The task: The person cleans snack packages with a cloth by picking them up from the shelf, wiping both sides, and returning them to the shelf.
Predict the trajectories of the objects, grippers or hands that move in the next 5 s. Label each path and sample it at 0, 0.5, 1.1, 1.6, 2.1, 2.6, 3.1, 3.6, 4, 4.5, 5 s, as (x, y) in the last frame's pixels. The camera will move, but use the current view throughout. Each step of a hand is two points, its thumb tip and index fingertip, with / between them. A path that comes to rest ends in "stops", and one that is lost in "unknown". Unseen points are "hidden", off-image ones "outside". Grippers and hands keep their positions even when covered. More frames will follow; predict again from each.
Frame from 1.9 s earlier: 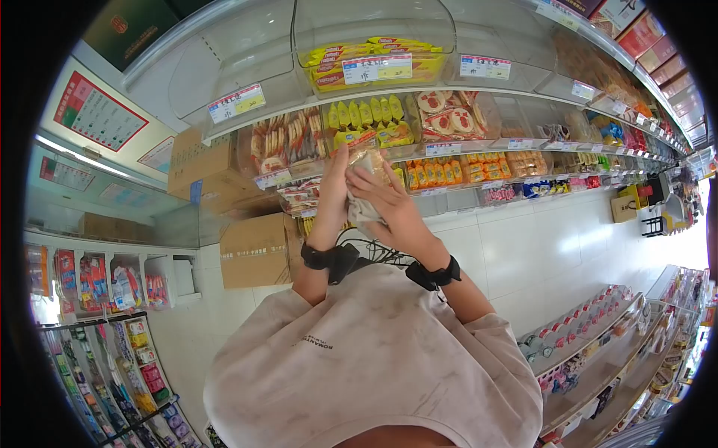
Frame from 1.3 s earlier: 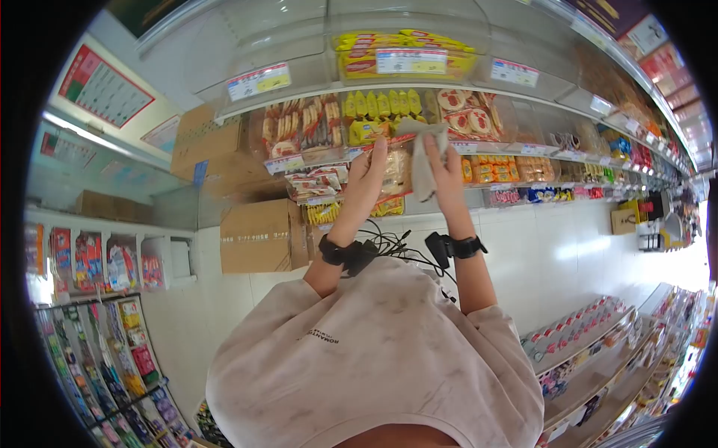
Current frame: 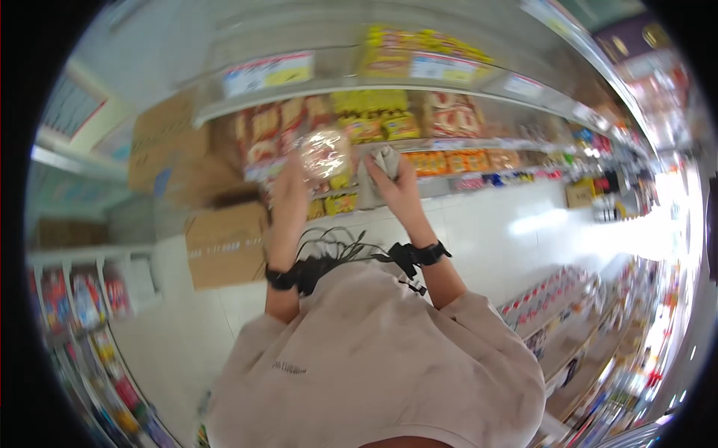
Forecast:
grey cleaning cloth: (378, 172) (394, 152) (493, 150) (513, 165) (509, 123) (459, 110) (450, 129) (395, 154) (370, 150) (414, 163) (462, 145)
round cracker in red and clear wrapper: (324, 153) (354, 163) (444, 155) (465, 139) (470, 108) (447, 117) stops
round cracker in red and clear wrapper: hidden hidden hidden hidden hidden hidden hidden (261, 123) (322, 131) (384, 145) (429, 151)
left hand: (290, 159)/(311, 163) (355, 155)/(358, 155) (467, 154)/(459, 144) (486, 138)/(477, 129) (482, 113)/(474, 91) (363, 101)/(367, 99) (277, 118)/(267, 111) (268, 120)/(264, 106) (307, 148)/(305, 133) (385, 138)/(383, 131) (427, 156)/(412, 134)
right hand: (370, 162)/(370, 162) (382, 155)/(389, 148) (492, 146)/(487, 142) (512, 153)/(505, 151) (502, 128)/(514, 118) (459, 113)/(463, 93) (455, 125)/(459, 118) (407, 144)/(403, 140) (384, 133)/(371, 134) (397, 164)/(393, 161) (453, 140)/(449, 130)

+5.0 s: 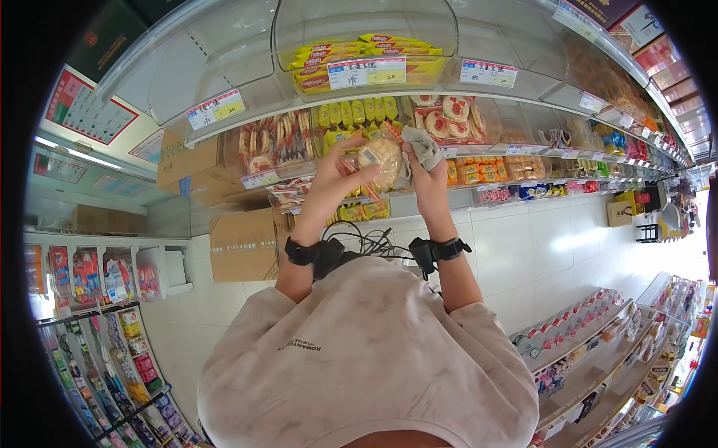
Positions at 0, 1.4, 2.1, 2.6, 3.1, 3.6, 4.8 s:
grey cleaning cloth: (420, 151) (412, 179) (401, 177) (334, 183) (310, 191) (312, 172) (515, 140)
round cracker in red and clear wrapper: (379, 160) (381, 171) (375, 172) (333, 175) (301, 175) (308, 191) (457, 118)
left hand: (372, 165)/(365, 143) (381, 168)/(374, 154) (376, 164)/(364, 151) (315, 151)/(333, 147) (263, 163)/(288, 160) (300, 195)/(300, 183) (470, 128)/(460, 116)
right hand: (405, 146)/(406, 135) (403, 162)/(394, 164) (391, 162)/(392, 153) (337, 189)/(329, 158) (299, 183)/(303, 173) (298, 179)/(306, 156) (508, 137)/(513, 133)

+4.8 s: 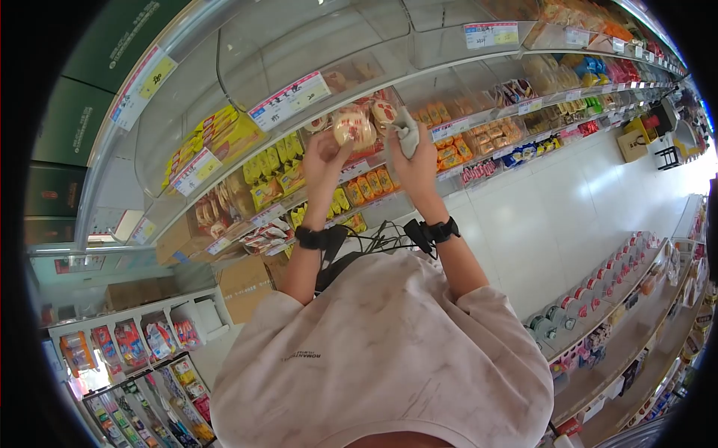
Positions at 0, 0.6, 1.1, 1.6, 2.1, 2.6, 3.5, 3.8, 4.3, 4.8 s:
grey cleaning cloth: (405, 134) (375, 130) (287, 184) (231, 228) (216, 227) (236, 227) (244, 230) (269, 228) (263, 242) (235, 260)
round cracker in red and clear wrapper: hidden hidden hidden (225, 200) (197, 226) (199, 234) (234, 217) (249, 242) (245, 235) (235, 239)
left hand: (349, 144)/(336, 134) (318, 139)/(321, 131) (210, 203)/(215, 198) (224, 202)/(221, 198) (197, 239)/(185, 221) (198, 240)/(200, 225) (234, 231)/(244, 214) (242, 243)/(255, 228) (231, 230)/(238, 223) (212, 220)/(243, 208)
right hand: (391, 136)/(402, 126) (368, 138)/(372, 109) (279, 170)/(284, 162) (223, 222)/(231, 212) (207, 222)/(215, 212) (227, 225)/(233, 217) (236, 223)/(237, 202) (251, 216)/(256, 209) (253, 217)/(250, 210) (241, 261)/(215, 242)

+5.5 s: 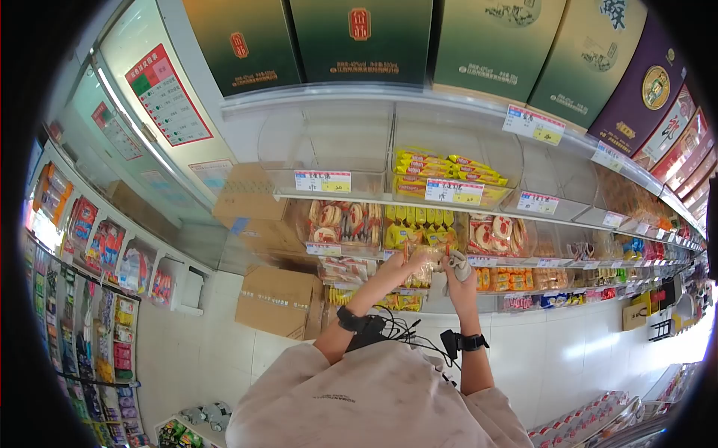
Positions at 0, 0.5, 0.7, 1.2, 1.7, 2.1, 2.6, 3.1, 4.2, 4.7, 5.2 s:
grey cleaning cloth: (459, 267) (444, 262) (441, 268) (401, 266) (416, 266) (479, 264) (540, 269) (541, 264) (422, 255) (401, 243) (432, 243)
round cracker in red and clear wrapper: (424, 261) (411, 272) (406, 274) (387, 249) (395, 265) (442, 264) (480, 226) (485, 233) stops
round cracker in red and clear wrapper: hidden hidden hidden hidden hidden hidden hidden hidden (356, 217) (369, 232) (405, 253)
left hand: (423, 255)/(421, 264) (423, 269)/(423, 254) (413, 267)/(409, 250) (369, 231)/(386, 237) (389, 244)/(394, 250) (453, 268)/(453, 251) (507, 229)/(500, 218) (503, 227)/(501, 221) (362, 221)/(362, 216) (362, 246)/(357, 216) (393, 264)/(396, 234)
right hand: (444, 262)/(445, 259) (437, 266)/(439, 256) (428, 268)/(431, 258) (397, 279)/(399, 248) (401, 257)/(405, 253) (469, 257)/(470, 251) (535, 264)/(537, 258) (540, 260)/(539, 255) (429, 257)/(431, 254) (413, 243)/(408, 242) (431, 241)/(424, 236)

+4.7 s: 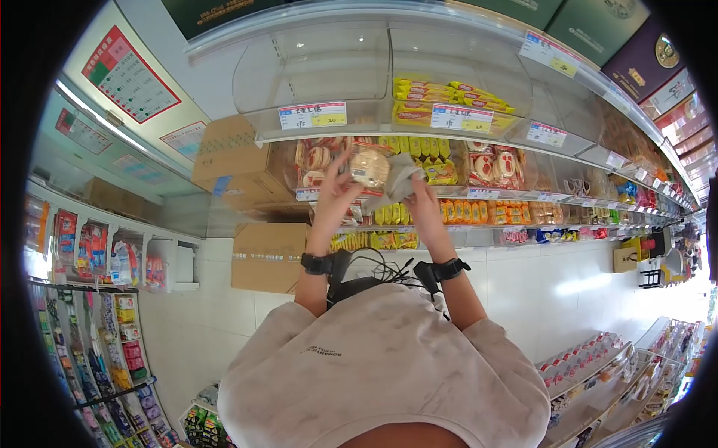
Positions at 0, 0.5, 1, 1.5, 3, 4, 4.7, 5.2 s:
grey cleaning cloth: (402, 178) (439, 176) (428, 197) (447, 172) (411, 213) (381, 220) (420, 200) (452, 207)
round cracker in red and clear wrapper: (368, 168) (412, 188) (428, 176) (431, 198) (410, 201) (343, 200) (394, 193) (430, 201)
left hand: (362, 184)/(352, 152) (400, 201)/(400, 168) (399, 160)/(419, 164) (426, 180)/(431, 179) (409, 175)/(413, 195) (321, 174)/(331, 203) (383, 196)/(382, 183) (417, 176)/(421, 190)
right hand: (416, 177)/(409, 176) (438, 173)/(430, 169) (428, 216)/(420, 189) (448, 180)/(456, 162) (414, 196)/(425, 172) (377, 202)/(378, 195) (413, 195)/(416, 184) (450, 191)/(446, 180)

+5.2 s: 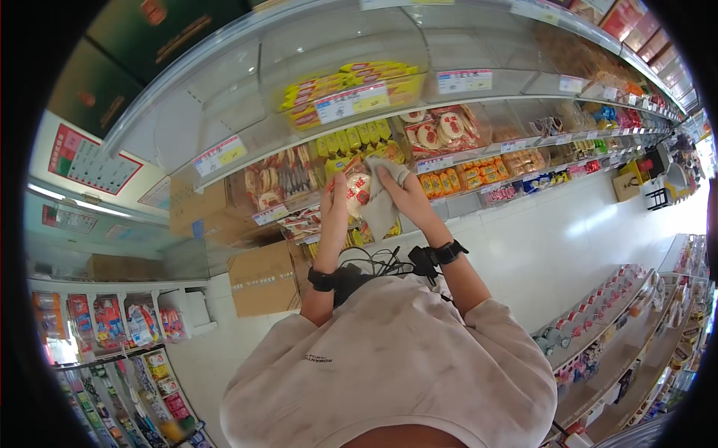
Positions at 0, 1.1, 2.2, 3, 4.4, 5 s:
grey cleaning cloth: (384, 193) (434, 125) (375, 165) (319, 181) (377, 174) (382, 172)
round cracker in red and clear wrapper: (358, 194) (418, 126) (422, 122) stops
round cracker in red and clear wrapper: hidden hidden (265, 182) (298, 197) (346, 190) (353, 187)
left hand: (335, 174)/(350, 185) (424, 130)/(420, 115) (273, 189)/(267, 184) (289, 189)/(290, 188) (344, 174)/(335, 155) (349, 175)/(348, 169)
right hand: (374, 178)/(372, 166) (440, 136)/(439, 115) (377, 154)/(373, 148) (315, 167)/(306, 168) (366, 172)/(368, 166) (373, 162)/(370, 161)

